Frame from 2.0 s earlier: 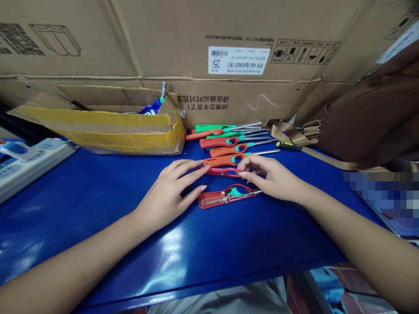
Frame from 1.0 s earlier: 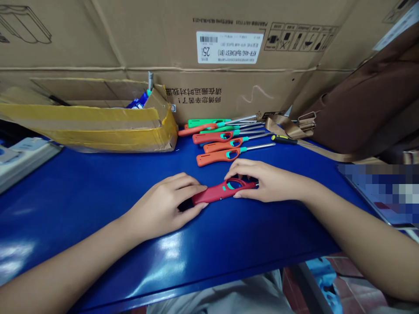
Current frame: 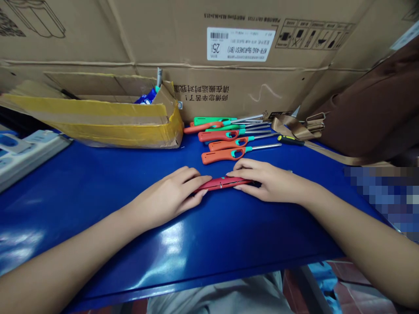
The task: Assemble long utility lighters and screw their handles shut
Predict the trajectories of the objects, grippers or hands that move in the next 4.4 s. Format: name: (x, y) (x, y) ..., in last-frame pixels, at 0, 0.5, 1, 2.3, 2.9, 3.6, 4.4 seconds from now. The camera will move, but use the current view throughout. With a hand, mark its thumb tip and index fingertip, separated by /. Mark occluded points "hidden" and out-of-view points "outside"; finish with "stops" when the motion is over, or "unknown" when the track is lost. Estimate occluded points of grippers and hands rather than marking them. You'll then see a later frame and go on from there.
red lighter handle cover: (223, 181) (222, 181) (222, 184) (233, 168) stops
left hand: (206, 193)/(213, 181) (206, 192)/(214, 179) (207, 195)/(212, 181) (211, 202)/(229, 193) (212, 199)/(227, 194) (213, 197)/(226, 194) (213, 209)/(227, 203)
right hand: (238, 189)/(226, 182) (237, 189)/(226, 181) (236, 193)/(237, 186) (238, 190)/(234, 193) (238, 188)/(233, 194) (235, 191)/(236, 196) (236, 184)/(237, 190)

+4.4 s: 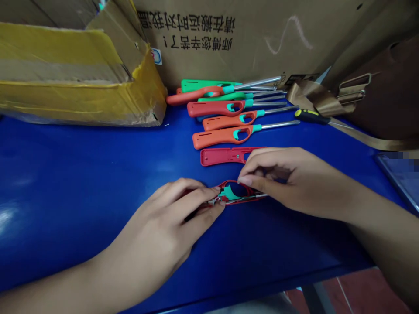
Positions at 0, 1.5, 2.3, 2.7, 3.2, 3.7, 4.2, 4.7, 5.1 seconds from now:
red lighter handle cover: (237, 156) (225, 171) (218, 184) (219, 182) (216, 181) (224, 185) (226, 186) (220, 166) (218, 174)
red lighter body with metal nozzle: (228, 194) (224, 198) (217, 195) (219, 192) (215, 190) (224, 196) (226, 198) (220, 174) (218, 181)
left hand: (207, 218)/(227, 207) (188, 190)/(206, 170) (192, 206)/(197, 188) (197, 200)/(195, 185) (197, 196)/(204, 184) (212, 208)/(217, 186) (200, 210)/(214, 195) (187, 178)/(193, 162) (204, 198)/(208, 173)
right hand: (240, 181)/(242, 189) (248, 165)/(231, 154) (233, 198)/(219, 177) (234, 195)/(221, 174) (236, 195)/(231, 187) (235, 196)/(227, 186) (238, 198)/(226, 185) (250, 173)/(247, 166) (244, 180)/(225, 164)

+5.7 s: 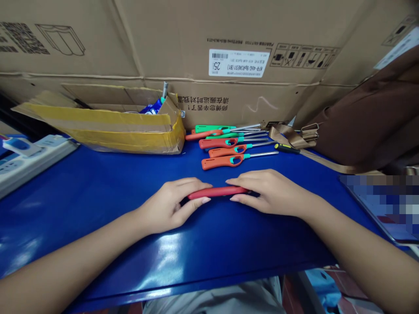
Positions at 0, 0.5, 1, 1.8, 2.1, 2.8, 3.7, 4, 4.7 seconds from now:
red lighter handle cover: (220, 192) (211, 197) (199, 181) (205, 198) (208, 195) (215, 184) (219, 199) (225, 197) (225, 198)
red lighter body with metal nozzle: (220, 193) (213, 198) (200, 182) (207, 199) (209, 196) (216, 185) (221, 200) (228, 198) (227, 199)
green nozzle collar: hidden hidden (255, 168) (233, 192) (236, 188) (245, 181) (248, 193) (253, 193) hidden
black and yellow screwdriver: (285, 148) (285, 148) (285, 148) (285, 148) (285, 148) (285, 148) (291, 142) (298, 84) (201, 146)
left hand: (206, 200)/(214, 190) (209, 205)/(216, 190) (195, 189)/(203, 179) (212, 204)/(206, 214) (209, 206)/(216, 191) (203, 188)/(208, 183) (208, 208)/(216, 196) (208, 208)/(214, 195) (205, 212)/(214, 197)
right hand: (234, 199)/(229, 187) (234, 193)/(238, 191) (253, 171)/(253, 170) (236, 196)/(232, 193) (235, 192)/(234, 192) (242, 186)/(244, 184) (292, 148)/(292, 143) (278, 104)/(301, 70) (193, 151)/(203, 144)

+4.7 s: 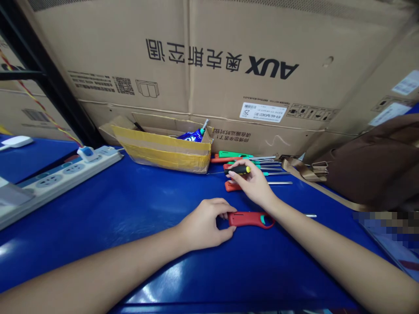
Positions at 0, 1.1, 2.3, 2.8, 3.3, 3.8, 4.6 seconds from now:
black and yellow screwdriver: (237, 170) (277, 187) (279, 187) (266, 184) (261, 189) (258, 188) (280, 193)
left hand: (234, 229)/(241, 216) (243, 215)/(245, 211) (242, 220)/(243, 222) (239, 231)/(243, 211) stops
right hand: (228, 173)/(234, 168) (275, 178)/(280, 180) (267, 185)/(274, 179) (250, 187)/(256, 169) (246, 193)/(251, 177) (248, 199)/(249, 174) (257, 199)/(253, 177)

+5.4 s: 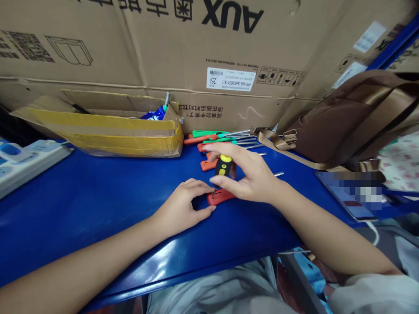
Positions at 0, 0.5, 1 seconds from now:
right hand: (214, 182)/(206, 151) (226, 162)/(202, 152) (215, 179)/(211, 151)

